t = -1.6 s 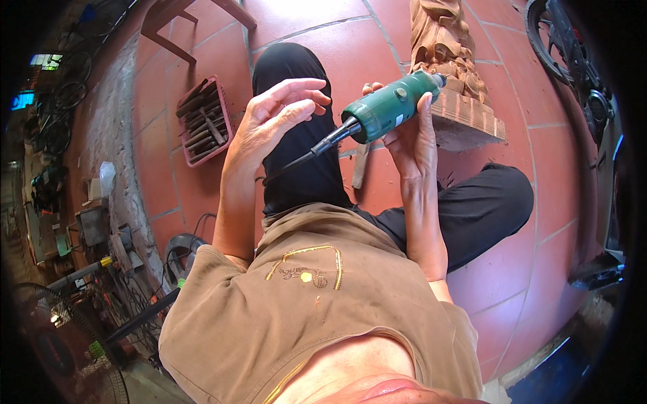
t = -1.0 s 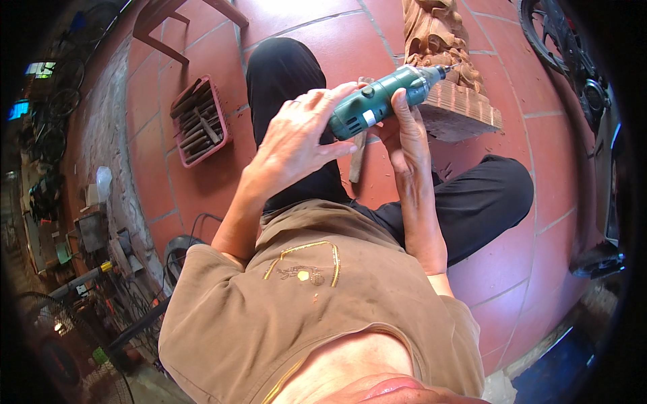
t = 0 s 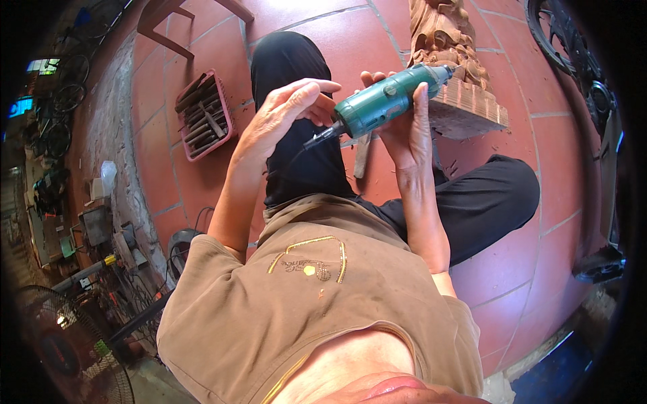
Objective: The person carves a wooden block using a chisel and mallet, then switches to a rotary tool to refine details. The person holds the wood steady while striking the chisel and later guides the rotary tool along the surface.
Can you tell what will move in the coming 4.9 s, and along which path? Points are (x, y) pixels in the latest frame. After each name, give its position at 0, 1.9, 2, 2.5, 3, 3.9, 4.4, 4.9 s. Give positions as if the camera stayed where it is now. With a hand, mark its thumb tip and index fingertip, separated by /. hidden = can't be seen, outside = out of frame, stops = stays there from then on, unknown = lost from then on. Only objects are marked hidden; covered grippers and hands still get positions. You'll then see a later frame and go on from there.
green rotary tool: (389, 98) (385, 97) (384, 97) (368, 100) (362, 93) stops
left hand: (315, 85)/(338, 92) (333, 122)/(335, 98) (332, 122)/(333, 98) (340, 143)/(340, 86) (330, 123)/(346, 76) (328, 123)/(339, 84) (330, 123)/(342, 85) (332, 123)/(344, 85)
right hand: (426, 84)/(391, 75) (393, 94)/(389, 79) (392, 94)/(385, 79) (363, 102)/(358, 87) (360, 96)/(353, 86) (355, 98)/(351, 92) stops

